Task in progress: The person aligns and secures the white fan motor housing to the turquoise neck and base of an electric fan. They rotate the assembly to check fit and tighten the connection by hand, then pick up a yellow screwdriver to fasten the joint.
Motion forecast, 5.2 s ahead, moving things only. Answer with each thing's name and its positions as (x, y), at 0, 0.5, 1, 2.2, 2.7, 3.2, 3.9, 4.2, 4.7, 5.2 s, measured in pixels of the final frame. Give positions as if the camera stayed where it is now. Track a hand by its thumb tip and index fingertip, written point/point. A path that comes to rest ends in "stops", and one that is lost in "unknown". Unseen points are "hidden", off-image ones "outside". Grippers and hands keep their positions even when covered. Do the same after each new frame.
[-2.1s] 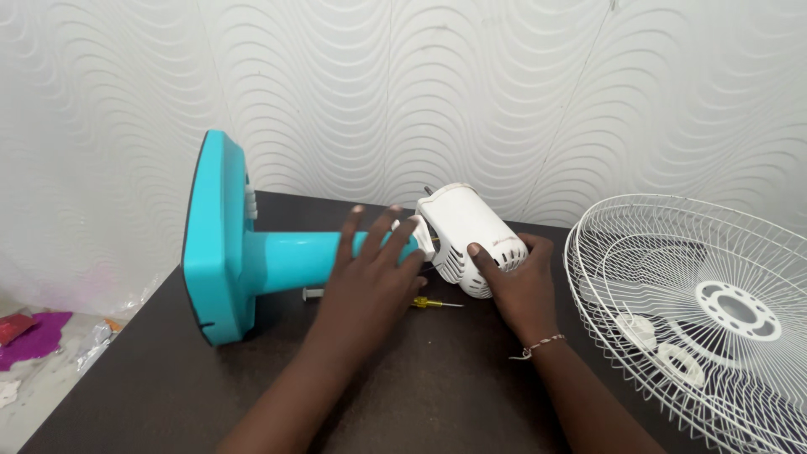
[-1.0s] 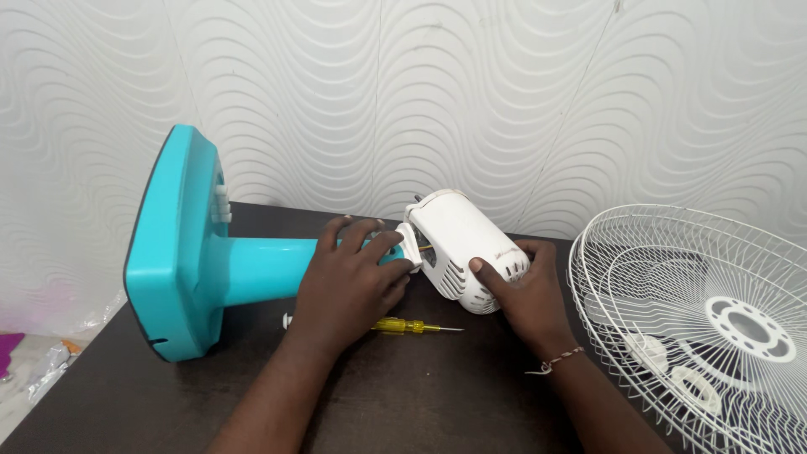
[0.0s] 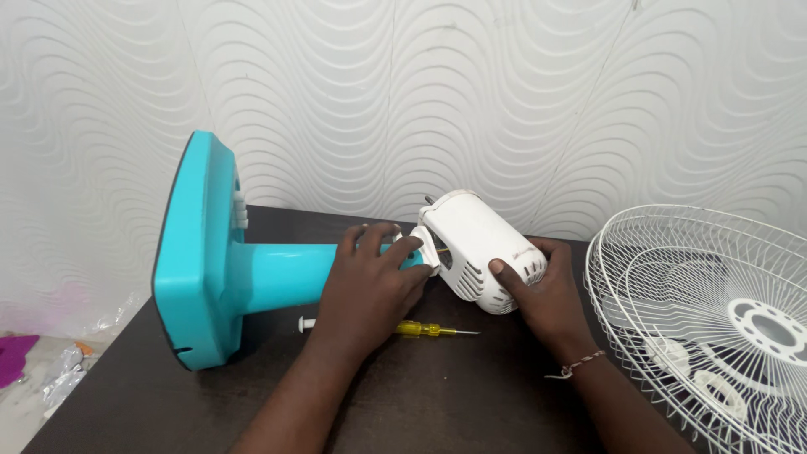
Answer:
turquoise fan base and neck: (228, 267) (229, 265) (224, 259) (222, 262) (219, 258) stops
left hand: (418, 284)/(423, 270) (416, 285)/(422, 270) (404, 296)/(401, 288) (418, 280)/(410, 263) (413, 277)/(405, 258) (413, 276)/(405, 260) (413, 270)/(407, 260) (411, 267)/(406, 257) (409, 267)/(411, 234) (419, 269)/(417, 238)
right hand: (502, 259)/(530, 248) (543, 249)/(522, 267) (536, 248)/(520, 268) (447, 271)/(441, 257) (440, 271)/(442, 260) (441, 266)/(444, 256) (439, 263)/(446, 258) (439, 263)/(446, 247) (432, 272)/(440, 258) (442, 272)/(446, 259)

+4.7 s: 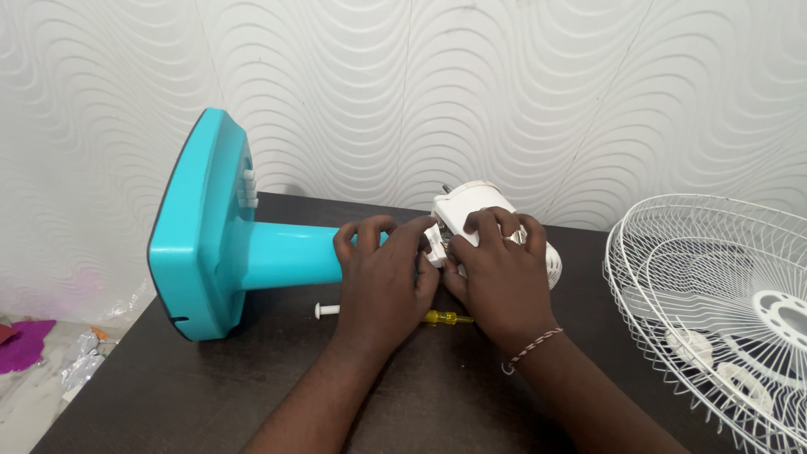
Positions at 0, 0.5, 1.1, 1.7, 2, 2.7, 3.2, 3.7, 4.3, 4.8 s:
left hand: (427, 259)/(430, 225) (438, 262)/(437, 229) (452, 263)/(452, 250) (452, 261)/(457, 247) (456, 260)/(460, 246) (449, 243)/(444, 237) (444, 246)/(448, 242) (452, 254)/(450, 241) (463, 258)/(459, 244) (461, 255)/(462, 247)
right hand: (449, 265)/(458, 251) (460, 265)/(464, 252) (462, 260)/(465, 248) (472, 257)/(475, 247) (470, 257)/(477, 248) (463, 254)/(471, 249) (463, 253)/(465, 245) (459, 257)/(465, 247) (464, 257)/(471, 248) (478, 253)/(480, 246)

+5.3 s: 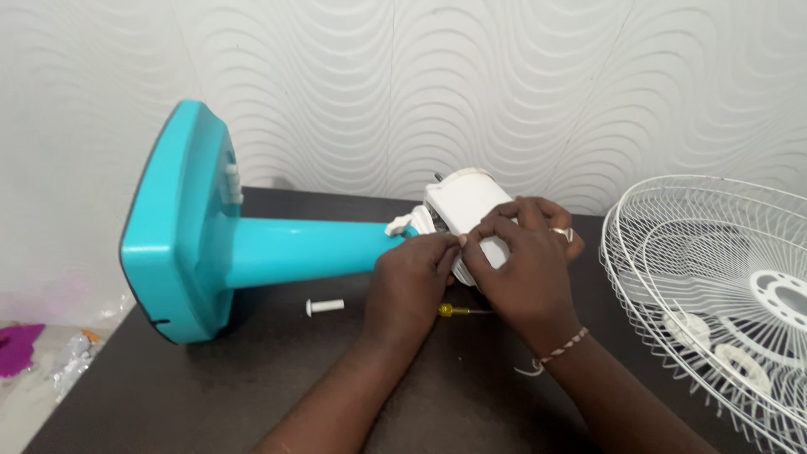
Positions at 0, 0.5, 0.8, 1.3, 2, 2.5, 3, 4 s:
left hand: (460, 250)/(459, 241) (446, 264)/(461, 247) (447, 253)/(454, 242) (445, 252)/(457, 239) (455, 250)/(455, 242) (451, 257)/(455, 245) (449, 250)/(455, 243) (449, 249)/(452, 246)
right hand: (467, 249)/(478, 244) (470, 258)/(476, 245) (468, 249)/(482, 244) (468, 254)/(477, 247) (496, 222)/(500, 217) (476, 244)/(478, 264) (464, 244)/(481, 240) (468, 249)/(471, 238)

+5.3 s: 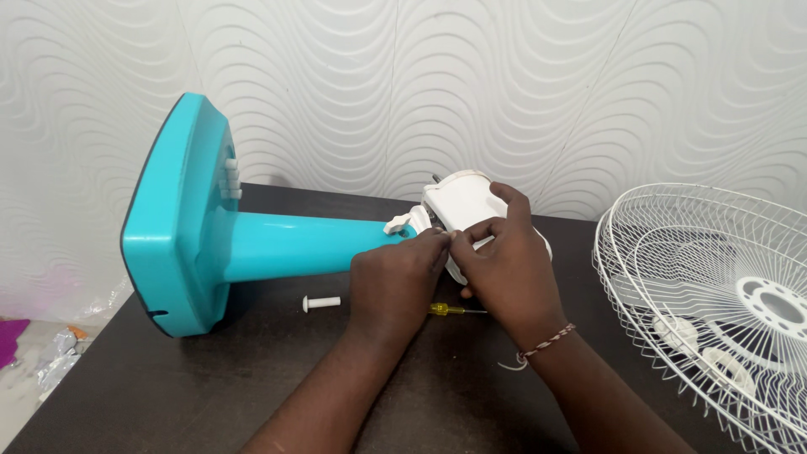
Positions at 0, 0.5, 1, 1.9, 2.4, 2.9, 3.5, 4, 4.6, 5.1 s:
right hand: (453, 239)/(494, 191) (455, 245)/(487, 195) (450, 249)/(467, 197) (455, 250)/(457, 219) (453, 250)/(456, 220) (464, 243)/(479, 201) (457, 249)/(477, 206) (454, 252)/(476, 213) (456, 253)/(454, 235) (461, 253)/(472, 222)

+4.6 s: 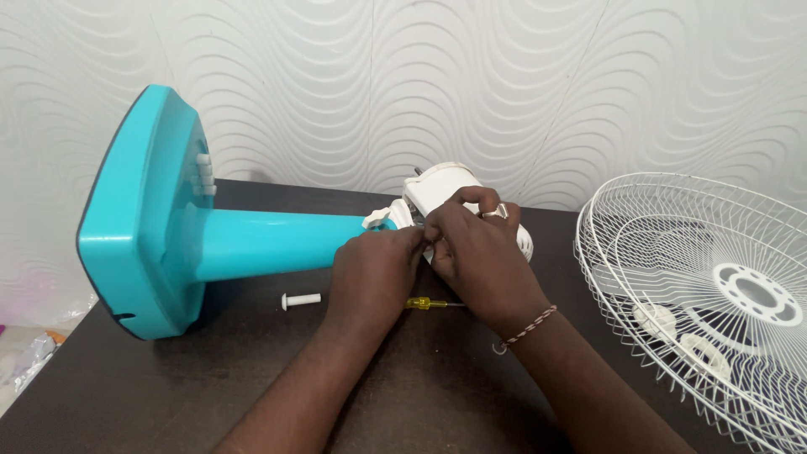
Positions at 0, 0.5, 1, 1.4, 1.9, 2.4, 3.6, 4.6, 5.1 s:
right hand: (436, 244)/(433, 226) (439, 244)/(450, 213) (440, 243)/(454, 193) (439, 246)/(452, 198) (431, 248)/(444, 199) (435, 247)/(443, 198) (429, 246)/(439, 194) (457, 226)/(474, 178) (481, 216)/(500, 176)

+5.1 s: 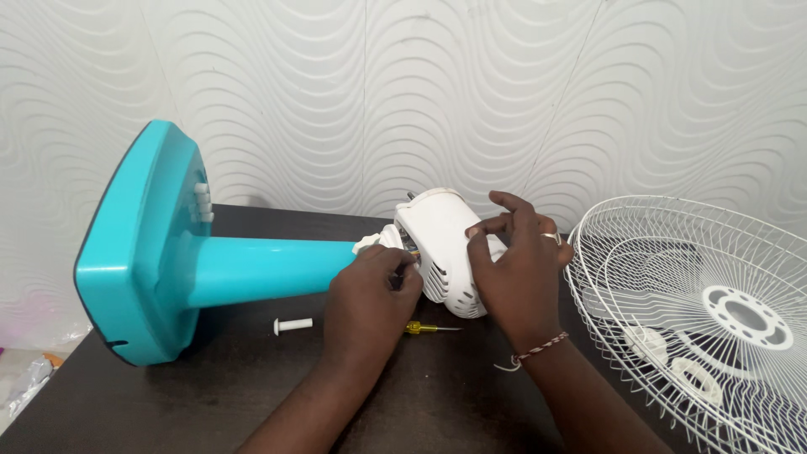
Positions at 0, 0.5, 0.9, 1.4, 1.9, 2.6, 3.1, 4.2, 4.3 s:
left hand: (414, 268)/(409, 259) (408, 265)/(395, 250) (364, 251)/(359, 220) (377, 285)/(348, 233) (379, 291)/(350, 236) (378, 284)/(351, 240) (378, 291)/(349, 241) (370, 300)/(348, 232) (364, 302)/(339, 232)
right hand: (474, 239)/(492, 200) (479, 236)/(498, 205) (466, 243)/(488, 209) (437, 266)/(449, 227) (404, 296)/(403, 261) (408, 290)/(404, 257) (420, 283)/(406, 251) (437, 265)/(453, 227) (447, 248)/(483, 214)

